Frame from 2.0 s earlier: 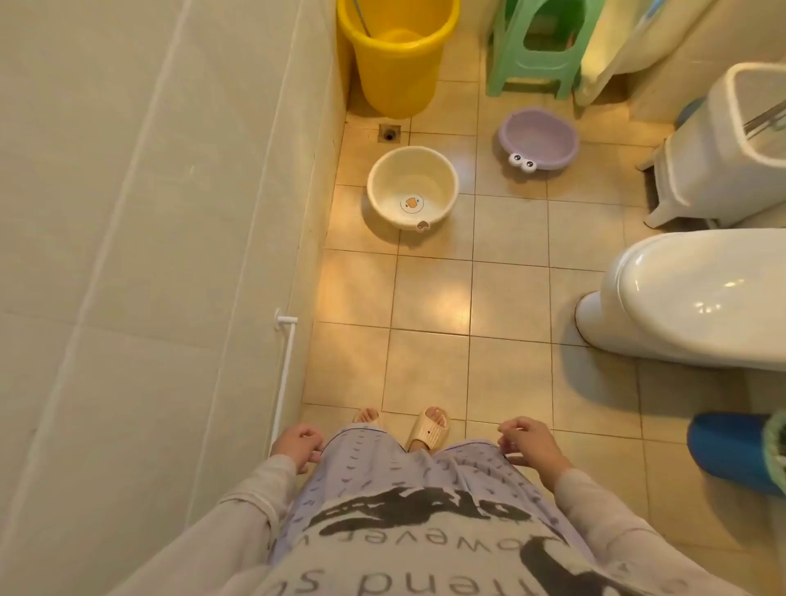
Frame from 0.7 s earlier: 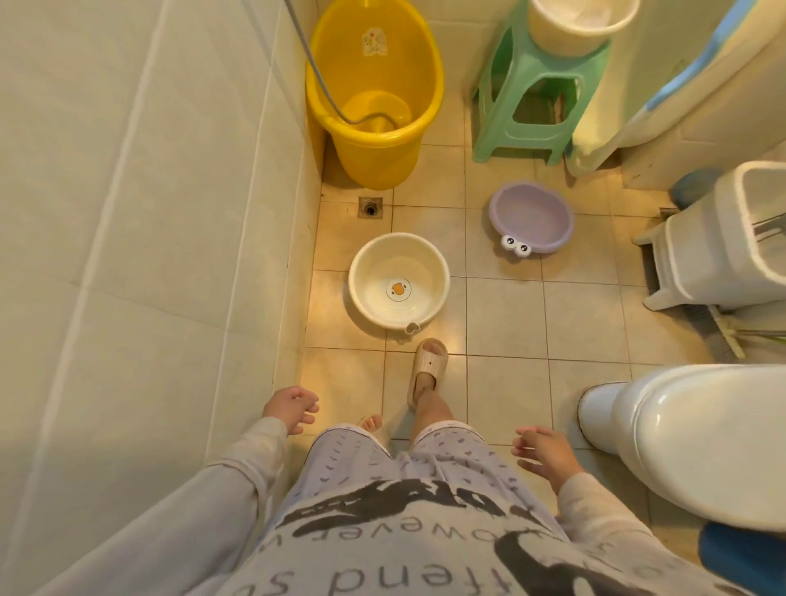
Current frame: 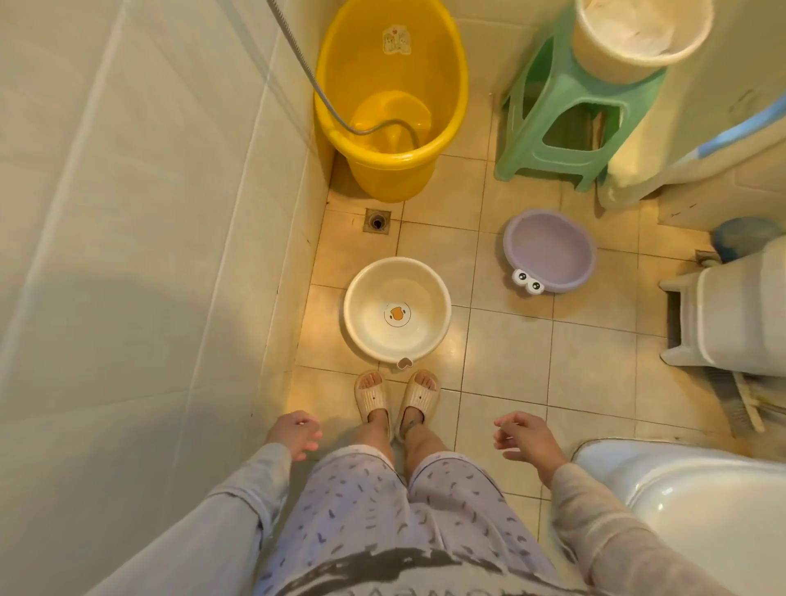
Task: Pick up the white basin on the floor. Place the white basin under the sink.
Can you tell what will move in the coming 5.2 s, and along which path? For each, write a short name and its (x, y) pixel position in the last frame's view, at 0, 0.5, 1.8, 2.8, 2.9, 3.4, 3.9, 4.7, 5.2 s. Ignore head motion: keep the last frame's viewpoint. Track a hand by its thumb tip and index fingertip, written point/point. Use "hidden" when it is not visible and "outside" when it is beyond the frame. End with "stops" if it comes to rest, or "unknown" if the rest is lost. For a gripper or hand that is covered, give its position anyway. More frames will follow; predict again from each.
white basin with duck picture: (397, 310) (397, 310) (410, 311) (538, 353) (546, 382) outside outside outside outside
left hand: (315, 426)/(320, 429) (346, 351)/(348, 352) (341, 335)/(339, 337) (433, 306)/(432, 302) (454, 312)/(452, 307) (532, 532)/(528, 534) outside outside outside
right hand: (506, 428)/(496, 427) (468, 366)/(464, 367) (471, 363)/(475, 354) (561, 457)/(569, 448) (547, 486)/(557, 482) outside outside outside outside

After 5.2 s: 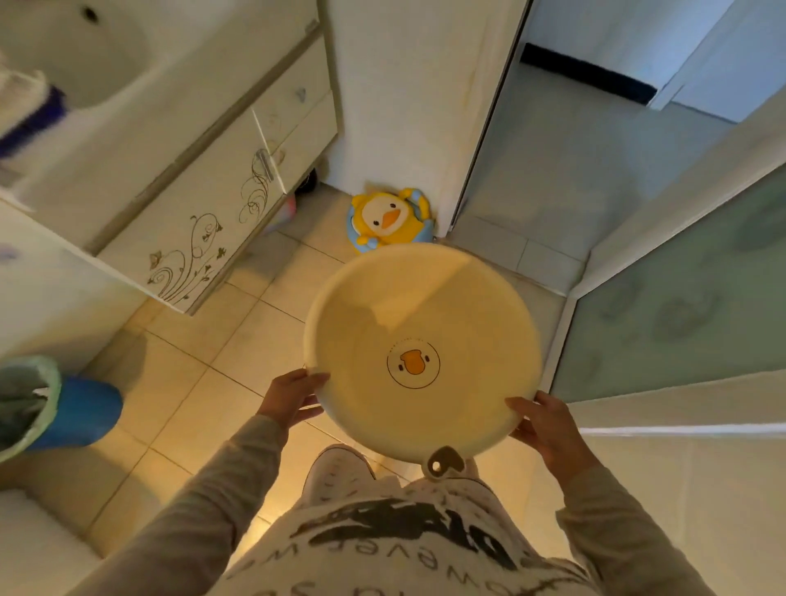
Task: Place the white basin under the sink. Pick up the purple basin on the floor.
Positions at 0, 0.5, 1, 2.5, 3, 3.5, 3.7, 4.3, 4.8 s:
white basin with duck picture: (422, 353) (422, 278) (370, 247) (268, 273) stops
left hand: (328, 376)/(325, 373) (370, 346)/(368, 350) (335, 314)/(335, 320) (270, 311)/(269, 310) (281, 316)/(283, 318) (351, 370)/(358, 365) (366, 366)/(372, 365) (360, 378)/(359, 370) (496, 377)/(493, 369)
right hand: (504, 402)/(508, 391) (498, 268)/(493, 265) (437, 227)/(434, 224) (303, 256)/(302, 252) (316, 254)/(320, 254) (414, 248)/(416, 254) (423, 242)/(425, 248) (380, 209)/(388, 205) (319, 302)/(325, 306)

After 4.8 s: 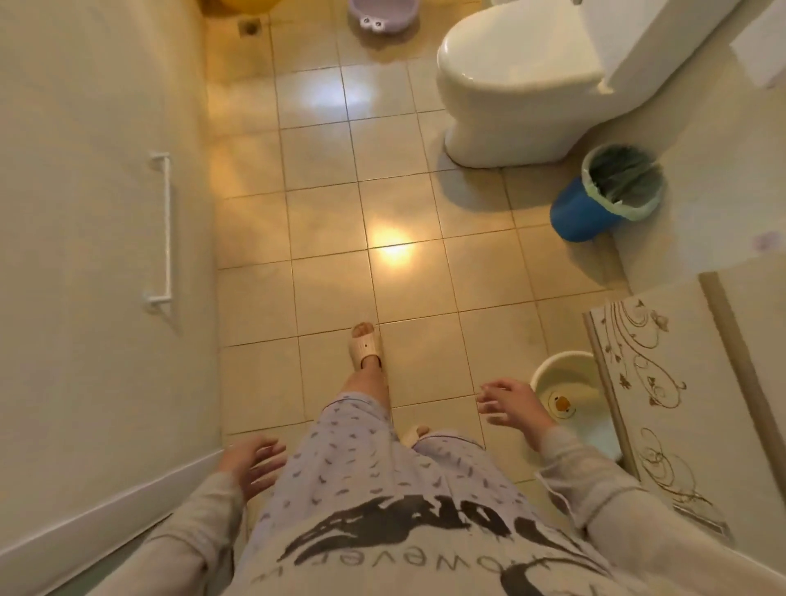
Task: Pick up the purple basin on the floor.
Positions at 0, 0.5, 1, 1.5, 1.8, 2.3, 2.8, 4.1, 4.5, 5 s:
purple basin with cartoon eyes: (383, 12) (383, 12) (383, 12) (383, 12) (383, 12) (383, 12) (383, 12) (383, 12) (388, 11) outside
left hand: (274, 442)/(281, 448) (263, 267)/(268, 270) (268, 175)/(274, 180) (254, 112)/(259, 111) (253, 15)/(258, 16) outside outside outside (357, 5)/(352, 13) outside
right hand: (486, 388)/(479, 389) (464, 297)/(460, 303) (440, 178)/(436, 186) (424, 32)/(420, 38) (417, 11)/(415, 14) outside outside outside (407, 24)/(413, 30) outside

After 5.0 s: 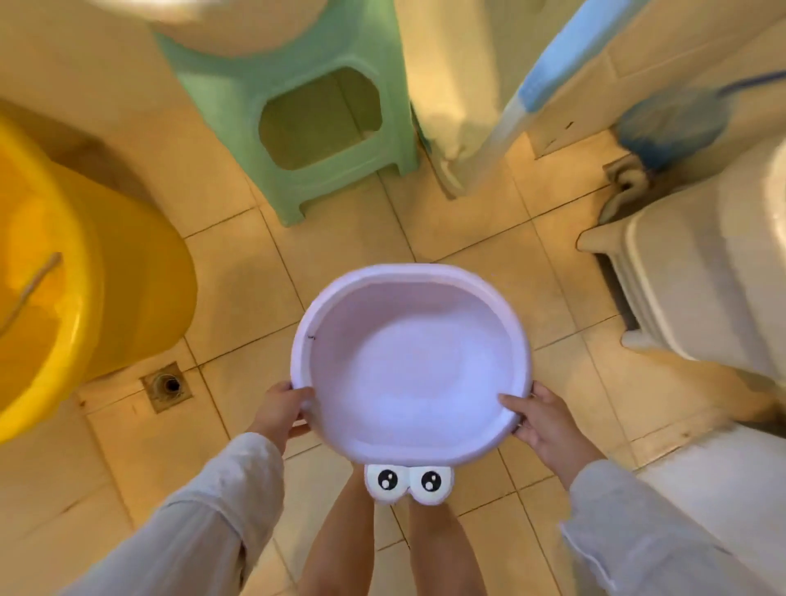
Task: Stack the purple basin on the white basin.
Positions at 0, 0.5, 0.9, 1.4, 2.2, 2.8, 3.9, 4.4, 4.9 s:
purple basin with cartoon eyes: (410, 364) (511, 574) outside outside outside outside outside outside outside
left hand: (315, 394)/(319, 385) outside/(193, 549) outside/(346, 587) outside outside outside outside outside outside
right hand: (497, 400)/(504, 380) outside outside outside outside outside outside outside outside

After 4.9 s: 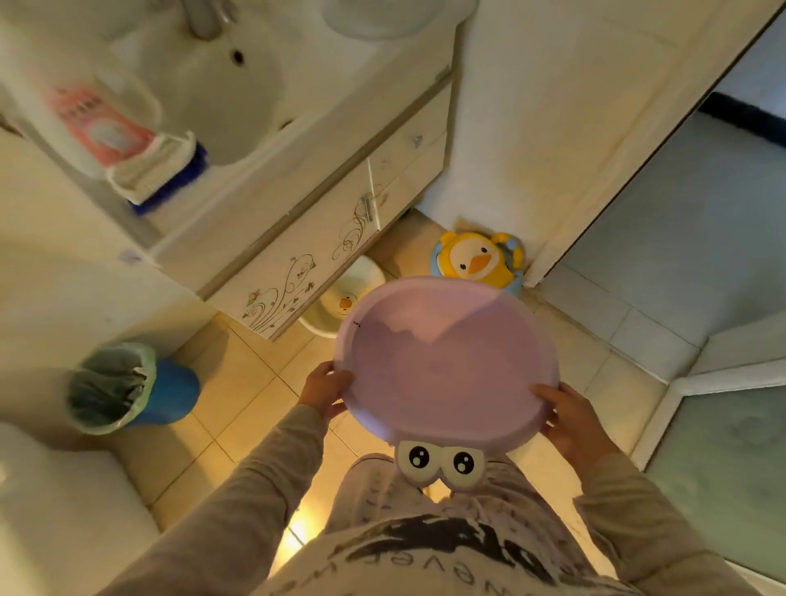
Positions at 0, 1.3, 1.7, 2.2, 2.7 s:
purple basin with cartoon eyes: (446, 365) (433, 331) (386, 308) (343, 289) (343, 293)
left hand: (352, 379)/(350, 364) (410, 378)/(404, 378) (368, 348)/(365, 347) (326, 324)/(320, 318) (333, 330)/(325, 335)
right hand: (530, 391)/(532, 377) (469, 298)/(466, 297) (418, 286)/(418, 280) (371, 268)/(373, 260) (377, 277)/(383, 269)

